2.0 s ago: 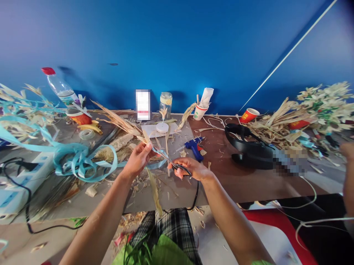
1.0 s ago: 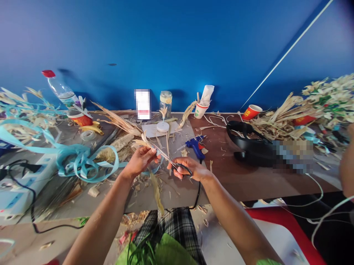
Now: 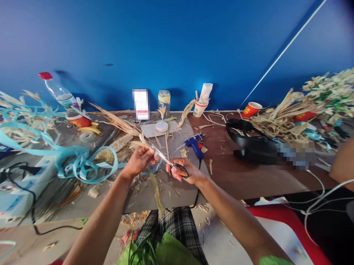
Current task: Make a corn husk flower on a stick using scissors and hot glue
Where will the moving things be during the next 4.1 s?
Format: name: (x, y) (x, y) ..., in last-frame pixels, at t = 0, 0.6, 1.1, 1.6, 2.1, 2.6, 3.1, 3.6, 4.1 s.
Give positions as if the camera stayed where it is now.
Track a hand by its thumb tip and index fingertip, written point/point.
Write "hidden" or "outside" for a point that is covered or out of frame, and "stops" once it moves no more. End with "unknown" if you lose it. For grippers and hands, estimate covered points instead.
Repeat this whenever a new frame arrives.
black-handled scissors: (171, 164) (171, 166) (170, 163) (170, 164) (191, 146) (177, 155) (165, 168) stops
small corn husk flower: (144, 143) (143, 144) (144, 144) (144, 145) (151, 149) (142, 145) (138, 143) (140, 144) (142, 144)
left hand: (155, 150)/(156, 157) (153, 153)/(155, 158) (154, 154)/(154, 160) (156, 154)/(156, 160) (162, 159)/(165, 163) (153, 149)/(156, 150) (151, 146)/(153, 147) (153, 147)/(156, 144) (156, 147)/(156, 151)
right hand: (172, 169)/(168, 172) (173, 170)/(168, 174) (176, 167)/(169, 172) (174, 171)/(166, 173) (186, 152)/(174, 154) (175, 160)/(178, 143) (167, 159)/(171, 159) (156, 149)/(155, 148) (160, 151)/(155, 149)

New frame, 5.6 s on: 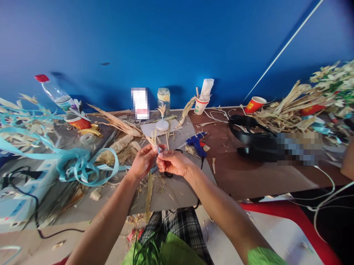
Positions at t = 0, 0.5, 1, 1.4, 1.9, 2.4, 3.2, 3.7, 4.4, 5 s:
small corn husk flower: (153, 143) (149, 143) (156, 144) (160, 138) (173, 133) (171, 134) (168, 137) (182, 122) (166, 112) (164, 116)
left hand: (159, 150)/(161, 149) (154, 145)/(157, 146) (161, 150)/(160, 152) (162, 150)/(162, 147) (151, 144)/(151, 143) (165, 152)/(166, 149) (161, 151)/(162, 153) (158, 149)/(159, 151) stops
right hand: (158, 153)/(161, 163) (171, 141)/(164, 150) (156, 157)/(160, 162) (162, 151)/(161, 158) (169, 143)/(164, 144) (164, 145)/(160, 144) (164, 144)/(164, 144) (178, 131)/(177, 130) (167, 117)/(166, 117) (166, 123)/(167, 117)

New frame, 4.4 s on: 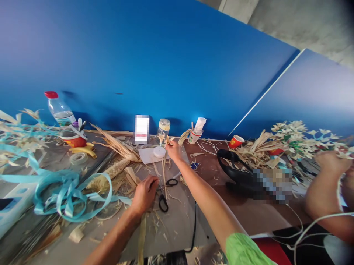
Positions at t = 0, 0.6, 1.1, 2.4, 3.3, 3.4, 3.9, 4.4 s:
left hand: (158, 180)/(160, 182) (157, 179)/(159, 182) (155, 178)/(157, 177) (145, 171)/(146, 169) (155, 178)/(150, 165) (156, 178)/(150, 166) (157, 180)/(154, 170) (158, 180)/(155, 170)
right hand: (167, 145)/(165, 144) (164, 150)/(165, 144) (173, 153)/(175, 146) (160, 172)/(158, 175) (160, 173)/(154, 175) (158, 177)/(153, 181) (158, 175)/(160, 181) (161, 172)/(159, 178)

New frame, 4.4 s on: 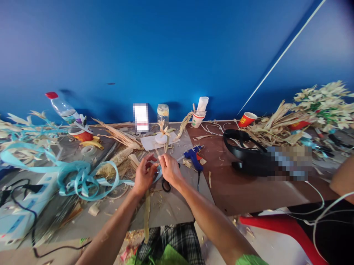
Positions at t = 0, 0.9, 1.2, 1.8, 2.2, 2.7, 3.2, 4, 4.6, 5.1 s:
bundle of dried corn husks: (121, 137) (121, 137) (121, 137) (121, 137) (121, 137) (121, 137) (121, 137) (121, 137) (116, 136) (133, 128)
left hand: (157, 164)/(154, 156) (154, 161)/(152, 155) (155, 162)/(153, 155) (156, 162)/(156, 158) (157, 164)/(159, 160) (155, 163)/(154, 164) (155, 166)/(154, 168) (148, 158)/(151, 164) (141, 158)/(136, 154) (128, 156)/(130, 152)
right hand: (160, 157)/(159, 162) (156, 161)/(154, 164) (164, 152)/(165, 159) (160, 157)/(159, 158) (158, 161)/(159, 152) (154, 162)/(157, 153) (156, 166)/(155, 154) (164, 150)/(160, 148) (123, 147)/(128, 138) (130, 137)/(133, 134)

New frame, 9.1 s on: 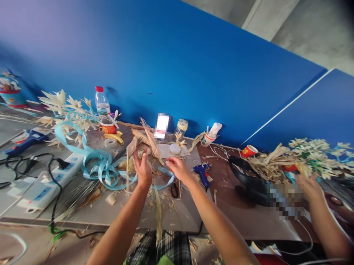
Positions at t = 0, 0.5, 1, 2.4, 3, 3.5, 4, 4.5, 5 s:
narrow tapered corn husk strip: (131, 153) (123, 162) stops
wide pale corn husk piece: hidden hidden (166, 157) (172, 159) (174, 164) (176, 166) (176, 168) (179, 169) (176, 168)
left hand: (146, 153)/(140, 147) (140, 153)/(136, 149) (166, 159)/(165, 157) (174, 165)/(172, 163) (177, 168)/(176, 168) (178, 171)/(179, 174) (180, 170)/(179, 170) (178, 169)/(176, 171) (175, 169)/(176, 166)
right hand: (166, 162)/(165, 161) (151, 157)/(154, 163) (168, 154)/(167, 156) (173, 165)/(174, 159) (177, 168)/(175, 163) (175, 171)/(175, 160) (178, 166)/(177, 162) (183, 165)/(180, 163) (182, 165)/(181, 165)

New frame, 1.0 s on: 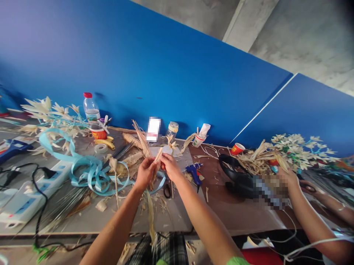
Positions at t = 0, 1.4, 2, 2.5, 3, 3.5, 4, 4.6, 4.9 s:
wide pale corn husk piece: (158, 158) (164, 160) (165, 165) (167, 167) (168, 169) (170, 170) (168, 169) (166, 170) (156, 166)
left hand: (158, 161)/(157, 159) (165, 165)/(164, 164) (168, 169)/(168, 169) (169, 172)/(171, 175) (171, 171)/(170, 171) (169, 169)/(168, 172) (167, 170)/(168, 168) (167, 170)/(166, 171) (158, 165)/(157, 169)
right hand: (159, 155)/(158, 158) (165, 167)/(165, 160) (169, 169)/(167, 164) (166, 171)/(166, 161) (170, 167)/(169, 163) (174, 165)/(172, 163) (173, 166)/(172, 165) (171, 166)/(169, 166) (172, 164)/(171, 165)

